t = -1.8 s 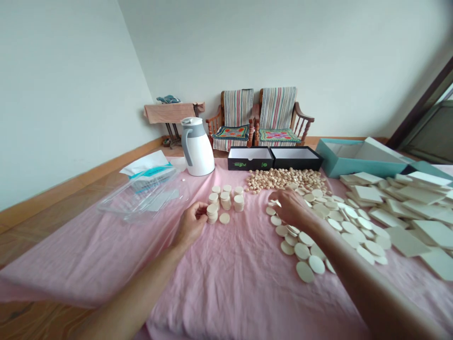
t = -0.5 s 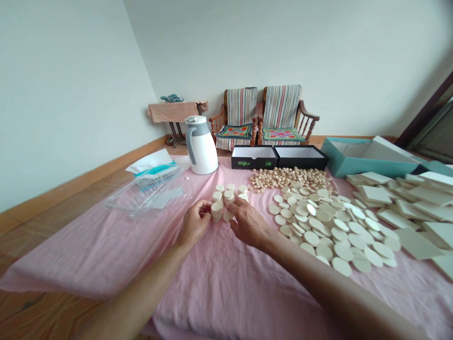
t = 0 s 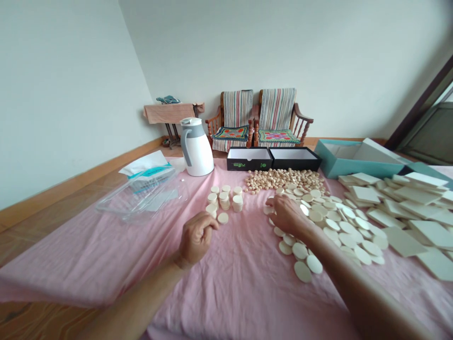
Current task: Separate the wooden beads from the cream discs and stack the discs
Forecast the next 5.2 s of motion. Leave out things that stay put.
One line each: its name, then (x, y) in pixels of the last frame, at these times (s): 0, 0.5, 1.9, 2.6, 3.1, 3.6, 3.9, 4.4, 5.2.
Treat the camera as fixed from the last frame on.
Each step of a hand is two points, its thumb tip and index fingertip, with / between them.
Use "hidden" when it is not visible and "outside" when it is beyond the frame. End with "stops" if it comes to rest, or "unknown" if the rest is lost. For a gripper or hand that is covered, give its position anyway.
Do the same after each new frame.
cream disc: (268, 210) (249, 211) (222, 215) (222, 215) (222, 215) (222, 215) hidden hidden hidden
cream disc: (273, 221) (273, 221) (273, 221) (273, 224) (263, 224) (240, 215) (221, 211) stops
left hand: (206, 225)/(214, 230) (219, 236)/(222, 245) (216, 232)/(216, 244) (213, 231)/(219, 237) (213, 231)/(220, 236) (204, 224)/(212, 230) stops
right hand: (272, 212)/(269, 211) (253, 213)/(252, 212) (277, 219)/(275, 218) (277, 222)/(276, 223) (267, 231)/(259, 226) (244, 221)/(244, 217) (222, 213)/(224, 207) (224, 219)/(222, 199) (272, 200)/(272, 202)

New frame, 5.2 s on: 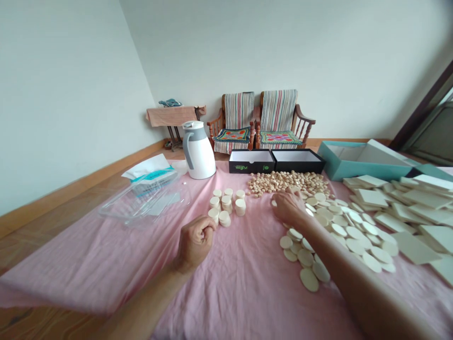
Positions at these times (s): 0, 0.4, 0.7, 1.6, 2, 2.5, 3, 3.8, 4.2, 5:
cream disc: (275, 203) (261, 215) (261, 217) (224, 215) (224, 215) (224, 215) hidden hidden hidden hidden
cream disc: hidden hidden hidden hidden (280, 218) (233, 212) (224, 214) (224, 214) (224, 214) hidden
cream disc: hidden hidden hidden hidden hidden (280, 218) (279, 219) (278, 219) (233, 210) hidden
right hand: (276, 204)/(276, 206) (262, 215)/(264, 211) (267, 219)/(263, 215) (262, 204)/(255, 202) (288, 219)/(285, 218) (239, 216)/(235, 210) (241, 207)/(236, 201) (280, 219)/(279, 219) (239, 215)/(233, 211) (223, 221)/(220, 211)

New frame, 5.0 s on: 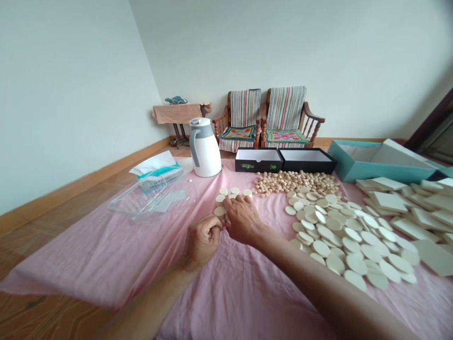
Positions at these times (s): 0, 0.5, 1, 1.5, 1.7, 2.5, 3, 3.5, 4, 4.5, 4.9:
left hand: (213, 227)/(221, 235) (214, 226)/(221, 233) (227, 232)/(236, 237) (349, 332)/(346, 261) (353, 294)/(352, 244) (318, 251)/(316, 219) (304, 263)/(315, 229) (305, 251)/(317, 236) (288, 247)/(309, 225) (288, 245)/(308, 232) (274, 238)/(283, 240)
right hand: (230, 220)/(227, 209) (232, 217)/(231, 209) (319, 196)/(318, 194) (315, 205)/(313, 196) (320, 199)/(312, 198) (318, 201)/(318, 191) (310, 215)/(305, 201) (313, 216)/(308, 202) (326, 214)/(315, 204) (294, 194)/(289, 190) (285, 194)/(278, 191)

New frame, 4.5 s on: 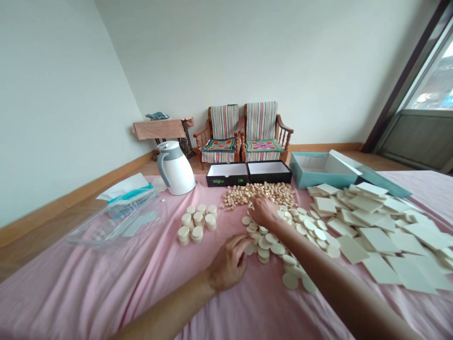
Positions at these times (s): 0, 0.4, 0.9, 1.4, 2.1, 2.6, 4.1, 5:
cream disc: (251, 205) (245, 206) (227, 216) (227, 216) hidden hidden hidden hidden
cream disc: hidden hidden hidden (243, 215) (224, 214) stops
left hand: (242, 256)/(257, 243) (231, 251)/(238, 252) (230, 249)/(236, 253) (231, 248)/(234, 255) (232, 248)/(234, 255) (231, 248)/(237, 250) (270, 233)/(270, 227) (255, 212)/(259, 208)
right hand: (252, 207)/(250, 204) (246, 208)/(242, 205) (238, 210)/(231, 207) (245, 218)/(241, 217) (226, 217)/(224, 212) (258, 204)/(257, 205) (268, 233)/(264, 222) (264, 211)/(261, 201)

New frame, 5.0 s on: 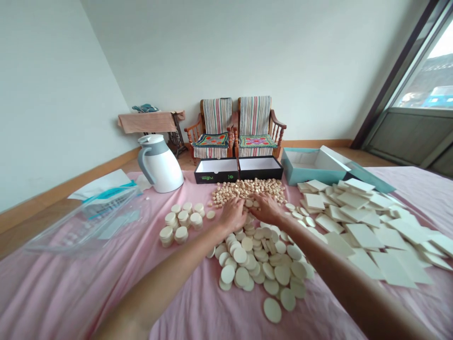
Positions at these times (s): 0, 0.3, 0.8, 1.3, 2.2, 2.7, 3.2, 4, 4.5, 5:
left hand: (243, 211)/(248, 206) (238, 209)/(246, 207) (248, 209)/(251, 210) (244, 210)/(250, 211) (242, 229)/(243, 232) (244, 236)/(247, 235) (264, 216)/(268, 214) (240, 219)/(239, 218) (223, 213)/(226, 216) (225, 197)/(229, 199)
right hand: (253, 209)/(250, 200) (264, 204)/(257, 204) (262, 201)/(258, 198) (266, 203)/(263, 206) (286, 208)/(289, 207) (274, 221)/(274, 213) (282, 216)/(272, 213) (266, 220)/(257, 213) (246, 209)/(238, 212) (240, 197)/(232, 198)

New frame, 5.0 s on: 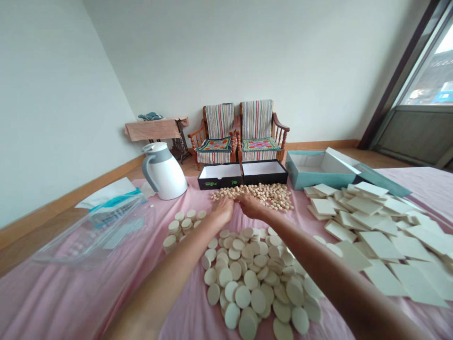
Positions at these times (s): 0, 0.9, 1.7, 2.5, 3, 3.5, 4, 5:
cream disc: hidden hidden hidden hidden hidden (245, 227) (242, 218) (219, 214)
left hand: (229, 203)/(233, 205) (211, 249)/(219, 253) (210, 251)/(218, 255) (211, 250)/(219, 254) (210, 252)/(219, 254) (210, 251)/(219, 254) (214, 250)/(223, 248) (220, 249)/(227, 249)
right hand: (245, 203)/(236, 204) (253, 211)/(244, 209) (229, 218)/(226, 213) (227, 216)/(224, 212) (231, 218)/(229, 213) (251, 232)/(243, 226) (247, 222)/(241, 216) (254, 229)/(248, 223)

